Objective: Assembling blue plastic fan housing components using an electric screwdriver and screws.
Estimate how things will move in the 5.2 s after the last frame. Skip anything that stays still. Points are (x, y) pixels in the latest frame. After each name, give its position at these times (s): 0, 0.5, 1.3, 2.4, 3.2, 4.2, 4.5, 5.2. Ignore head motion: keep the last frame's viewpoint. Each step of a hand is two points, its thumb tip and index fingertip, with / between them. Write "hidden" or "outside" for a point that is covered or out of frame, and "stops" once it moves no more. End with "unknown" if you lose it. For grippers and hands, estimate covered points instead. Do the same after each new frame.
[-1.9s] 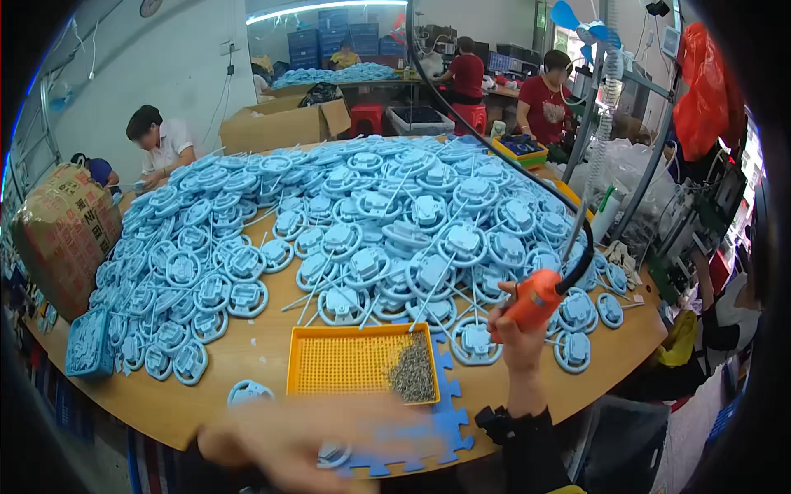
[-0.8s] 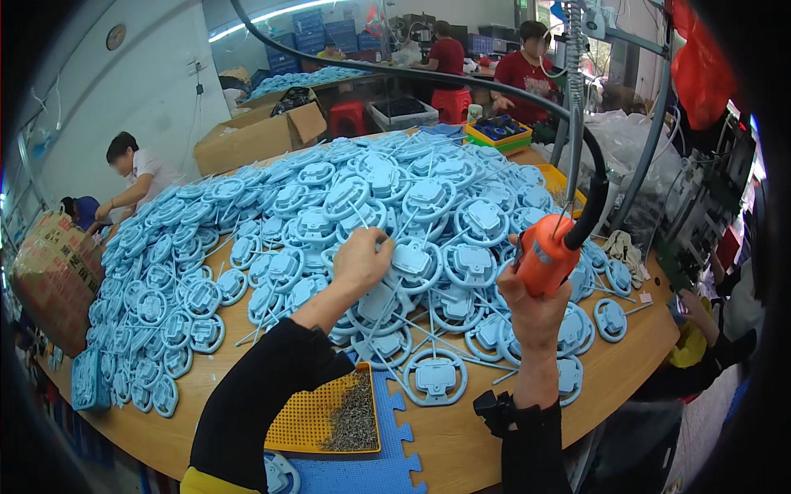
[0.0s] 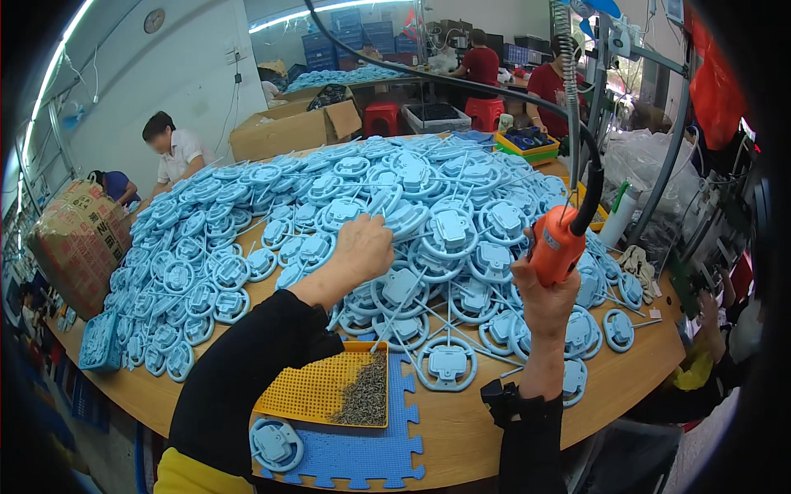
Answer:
orange electric screwdriver: (555, 245) (544, 243) (442, 308) (356, 322) (351, 336) (256, 429) (244, 427) (248, 402)
blue plastic wheel housing with rod: (405, 219) (444, 241) (297, 477) (212, 373) (215, 380) (238, 357) stops
blue plastic wheel housing with rod: (384, 204) (419, 205) (289, 436) (183, 349) (202, 348) stops
left hand: (387, 245)/(378, 245) (409, 212)/(405, 217) (242, 476)/(246, 475) (180, 404)/(184, 403) (221, 398)/(208, 364) (232, 389)/(224, 355) (284, 462)/(254, 419) (289, 461)/(262, 420)
right hand: (512, 262)/(528, 247) (501, 261)/(519, 241) (398, 329)/(405, 309) (324, 330)/(345, 312) (308, 348)/(340, 316) (246, 460)/(259, 403) (228, 456)/(243, 407) (223, 431)/(230, 405)

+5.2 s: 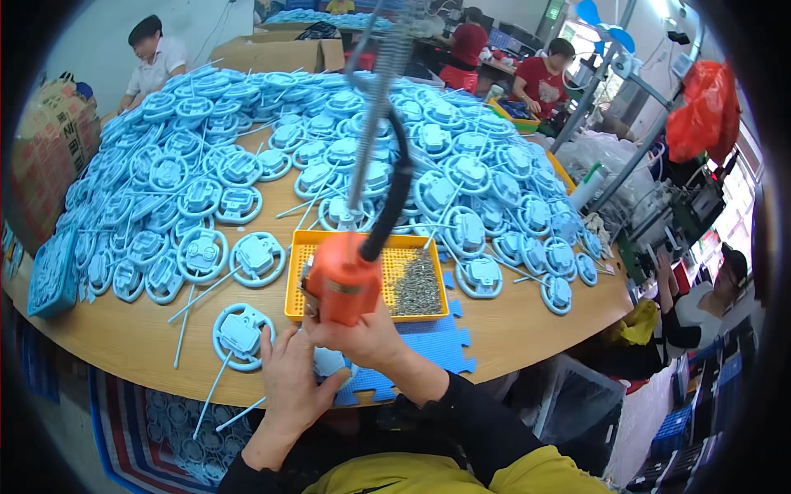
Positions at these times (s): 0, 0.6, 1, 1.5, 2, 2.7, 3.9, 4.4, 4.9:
orange electric screwdriver: (342, 282) (466, 211) (466, 205) (472, 209) (513, 219) (551, 238) (458, 286) (436, 294) (465, 254)
blue plastic wheel housing with rod: (242, 336) (242, 336) (252, 336) (346, 349) (350, 360) (350, 360) (346, 354) (346, 352) (287, 354)
left hand: (344, 373)/(320, 320) (274, 418)/(252, 365) (263, 354)/(237, 305) (364, 368)/(357, 323) (412, 278)/(406, 273) (415, 312)/(416, 306) (357, 368)/(351, 329) (357, 377)/(343, 309) (291, 375)/(271, 330)
right hand: (300, 331)/(305, 293) (454, 221)/(432, 208) (461, 216)/(435, 199) (491, 221)/(442, 198) (532, 235)/(481, 206) (604, 267)/(530, 216) (479, 341)/(394, 292) (413, 351)/(376, 303) (473, 290)/(419, 254)

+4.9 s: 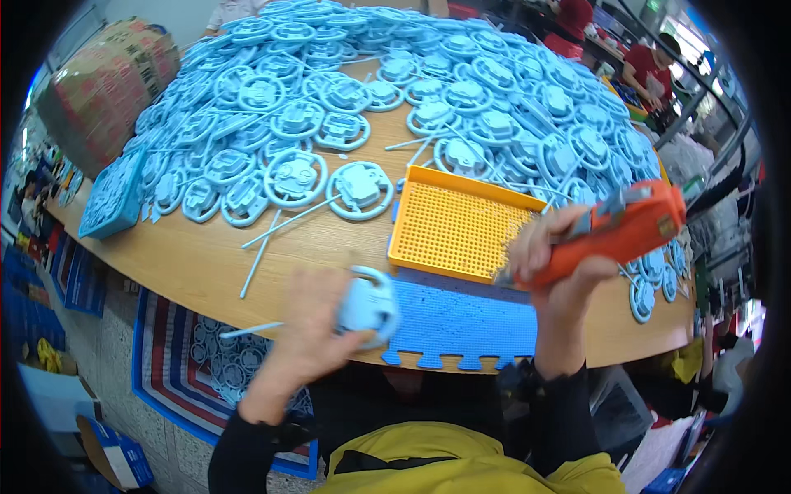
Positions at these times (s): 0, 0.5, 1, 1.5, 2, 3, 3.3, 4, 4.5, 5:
orange electric screwdriver: (606, 235) (570, 179) (569, 179) (562, 194) (607, 214) (567, 267) (545, 274) (613, 248) (572, 236) (559, 239)
blue plastic wheel housing with rod: (365, 308) (276, 268) (276, 268) (276, 268) (276, 268) (276, 268) (276, 268) hidden hidden hidden
blue plastic wheel housing with rod: (360, 190) (359, 187) (410, 312) (423, 318) (425, 330) (424, 321) (417, 322) hidden hidden hidden
left hand: (365, 332)/(354, 279) (359, 206)/(358, 154) (401, 346)/(435, 287) (428, 356)/(428, 293) (452, 300)/(462, 278) (428, 350)/(422, 277) (425, 349)/(424, 275) (281, 398)/(264, 329) outside outside
right hand: (612, 278)/(551, 222) (567, 197)/(525, 170) (573, 200)/(525, 176) (567, 226)/(508, 194) (658, 265)/(568, 200) (558, 336)/(488, 266) (495, 337)/(459, 305) (609, 287)/(561, 240) (540, 269)/(531, 226) (526, 277)/(528, 219)

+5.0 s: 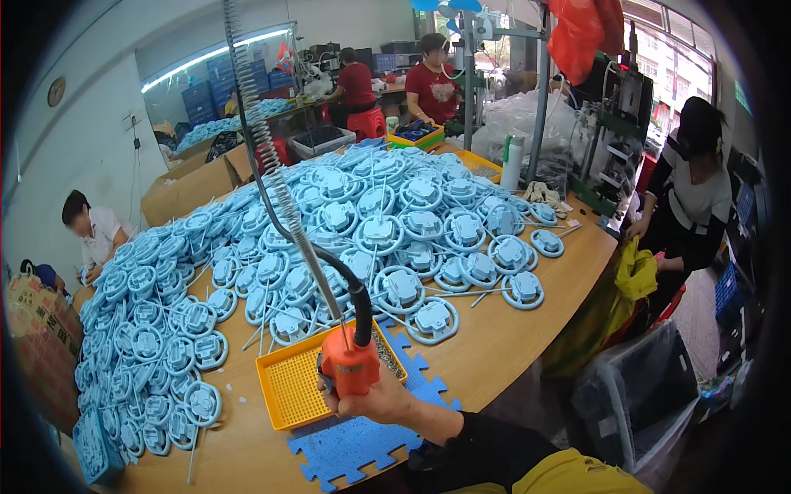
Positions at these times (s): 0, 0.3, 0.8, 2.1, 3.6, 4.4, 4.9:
orange electric screwdriver: (350, 363) (359, 360) (377, 362) (364, 359) (354, 280) (349, 281) (368, 278)
right hand: (330, 409)/(324, 363) (338, 410)/(328, 368) (370, 413)/(343, 367) (383, 378)/(341, 361) (329, 296)/(335, 280) (329, 297)/(335, 287) (357, 293)/(350, 271)

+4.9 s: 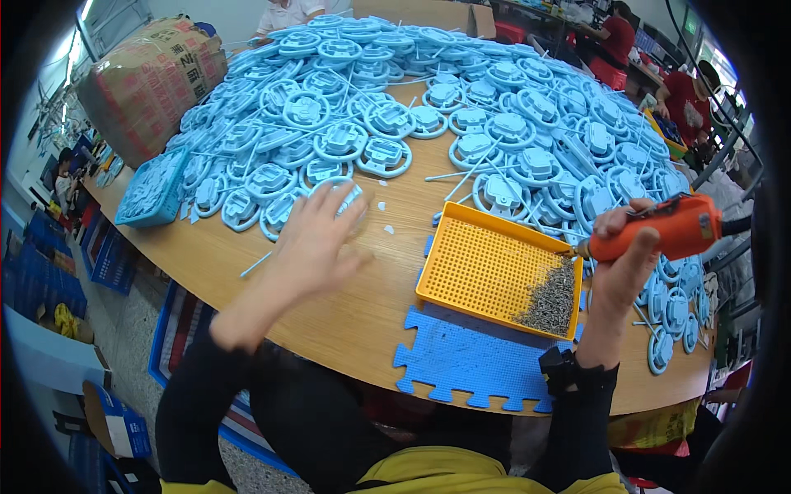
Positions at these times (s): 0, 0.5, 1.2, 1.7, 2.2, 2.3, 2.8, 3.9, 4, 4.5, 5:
orange electric screwdriver: (658, 230) (650, 284) (565, 345) (549, 328) (678, 303) (679, 291) (692, 279) (702, 295) (704, 292) (686, 276) (622, 191)
blue plastic wheel housing with rod: (336, 200) (361, 276) (418, 343) (415, 343) hidden hidden hidden hidden hidden hidden hidden
blue plastic wheel housing with rod: hidden hidden hidden hidden hidden hidden hidden (510, 145) (508, 141) (310, 269) (333, 291)
left hand: (356, 263)/(365, 207) (358, 267)/(370, 251) (422, 315)/(425, 328) (418, 319)/(419, 330) (246, 324)/(246, 282) (317, 258)/(327, 211) (376, 144)/(388, 105) (532, 147)/(531, 122) (533, 140)/(531, 114) (340, 264)/(337, 232) (389, 235)/(381, 181)
right hand: (652, 238)/(633, 202) (660, 321)/(616, 245) (535, 417)/(494, 323) (519, 390)/(478, 319) (671, 337)/(636, 276) (674, 323)/(642, 269) (694, 301)/(675, 268) (688, 305)/(670, 270) (691, 307)/(673, 271) (664, 285)/(664, 255) (620, 222)/(617, 189)

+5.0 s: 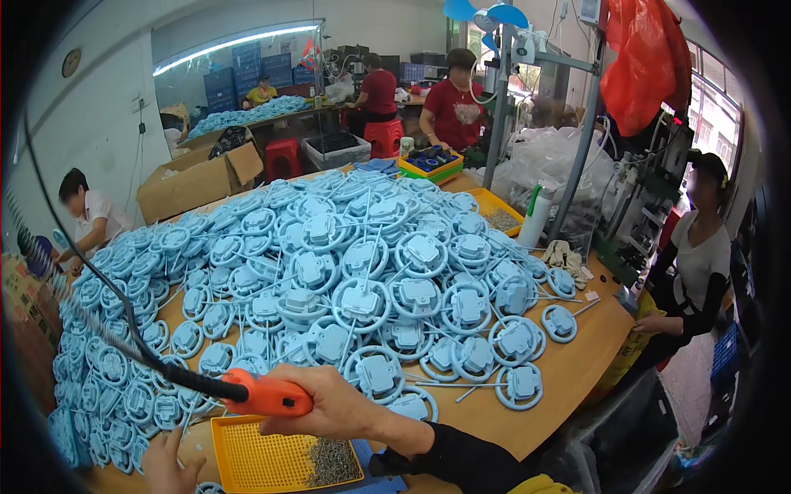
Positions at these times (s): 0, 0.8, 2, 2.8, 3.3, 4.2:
orange electric screwdriver: (265, 395) (274, 370) (277, 368) (275, 371) (275, 379) (275, 418)
blue plastic wheel housing with rod: hidden hidden hidden (159, 402) outside outside
left hand: (196, 458)/(172, 424) (319, 313)/(296, 279) (315, 307)/(293, 272) (158, 402)/(136, 358) outside outside
right hand: (264, 429)/(263, 393) (279, 399)/(278, 365) (280, 399)/(281, 364) (282, 415)/(277, 376) (283, 426)/(278, 386) (256, 439)/(259, 405)

